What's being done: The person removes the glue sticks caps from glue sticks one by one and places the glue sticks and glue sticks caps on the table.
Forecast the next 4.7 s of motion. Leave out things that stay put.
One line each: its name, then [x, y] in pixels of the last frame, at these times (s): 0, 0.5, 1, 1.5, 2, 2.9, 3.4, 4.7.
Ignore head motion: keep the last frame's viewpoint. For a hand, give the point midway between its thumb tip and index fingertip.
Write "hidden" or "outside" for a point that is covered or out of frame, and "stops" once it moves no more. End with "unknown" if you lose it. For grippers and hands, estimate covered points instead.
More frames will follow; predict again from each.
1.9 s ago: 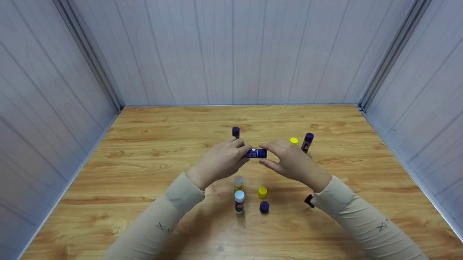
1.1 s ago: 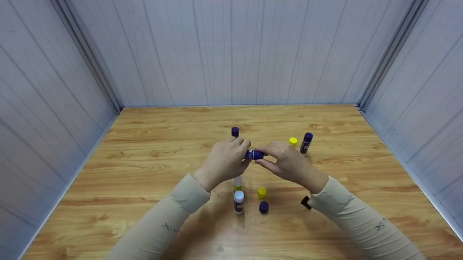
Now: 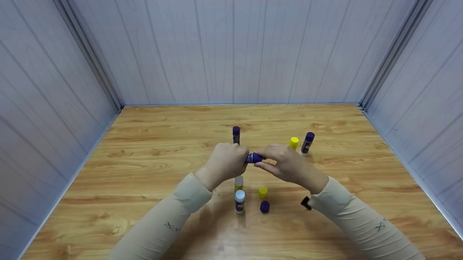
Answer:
purple glue stick: [249, 158] [236, 153] [231, 151] [229, 146] [230, 142] [230, 141] [232, 141] [236, 159]
purple glue stick cap: [258, 158] [266, 154] [269, 154] [266, 157] [262, 166] [262, 178] stops
left hand: [241, 158] [228, 156] [221, 154] [224, 150] [234, 148] [237, 142] [233, 142] [237, 161]
right hand: [251, 159] [261, 155] [265, 154] [262, 157] [258, 167] [256, 179] stops

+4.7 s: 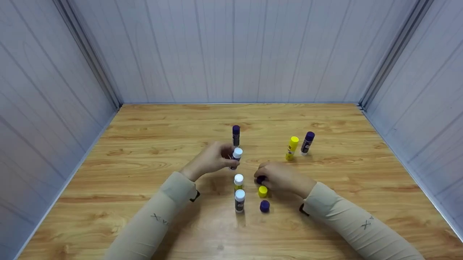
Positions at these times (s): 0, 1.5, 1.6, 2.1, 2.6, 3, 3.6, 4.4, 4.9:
purple glue stick: [236, 158] [238, 169] stops
left hand: [237, 160] [229, 160] [229, 156] [228, 138] [232, 135] [234, 138] [237, 137] [231, 134] [230, 134]

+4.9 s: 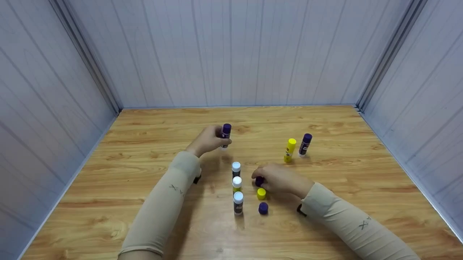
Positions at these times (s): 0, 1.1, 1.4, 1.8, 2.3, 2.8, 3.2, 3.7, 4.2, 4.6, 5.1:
purple glue stick: [225, 139] [231, 138] [240, 141] [248, 145] [249, 146] [252, 147] [251, 149] [251, 149] [232, 140] [230, 139] [228, 137]
purple glue stick cap: [226, 128] [240, 133] [249, 138] [257, 145] [259, 146] [259, 147] [258, 149] [259, 149] [274, 146] [270, 147] [262, 150]
left hand: [228, 137] [230, 139] [236, 143] [244, 146] [246, 147] [246, 145] [244, 147] [244, 149] [222, 143] [223, 142] [228, 142]
right hand: [254, 182] [256, 146] [254, 143] [252, 145] [252, 145] [252, 147] [251, 149] [253, 149] [269, 147] [265, 146] [259, 151]

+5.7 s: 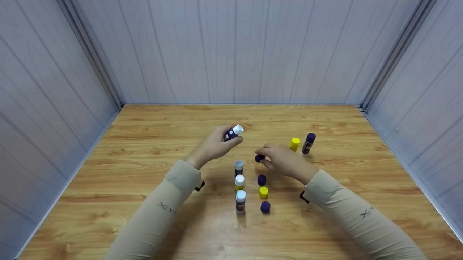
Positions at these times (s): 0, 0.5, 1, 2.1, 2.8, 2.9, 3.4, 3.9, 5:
purple glue stick: [232, 134] [233, 133] [234, 136] [237, 150] [238, 156] stops
purple glue stick cap: [260, 157] [259, 163] [260, 167] stops
left hand: [239, 137] [233, 136] [236, 137] [239, 151] [239, 157] stops
right hand: [256, 157] [256, 163] [257, 166] [257, 167] [257, 167] [257, 167] [257, 167] [257, 166] [284, 138]

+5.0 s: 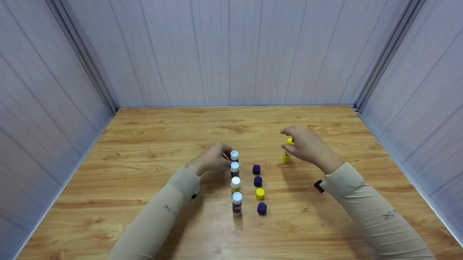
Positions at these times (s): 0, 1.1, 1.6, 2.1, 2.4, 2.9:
yellow glue stick: [287, 155] [287, 154] [286, 154] [285, 153] [282, 147] [279, 137]
right hand: [279, 139] [282, 144] [284, 147] [283, 148] [281, 145] [279, 136]

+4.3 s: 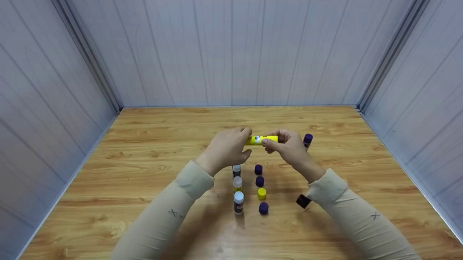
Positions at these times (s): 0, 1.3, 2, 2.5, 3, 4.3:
yellow glue stick: [256, 140] [251, 145] [248, 146] [238, 140] [235, 139] [225, 126]
yellow glue stick cap: [273, 139] [260, 144] [257, 146] [268, 142] [269, 141] [260, 147]
left hand: [247, 144] [242, 145] [238, 144] [226, 141] [222, 141] [234, 131]
right hand: [260, 138] [252, 144] [252, 146] [262, 142] [265, 141] [257, 147]

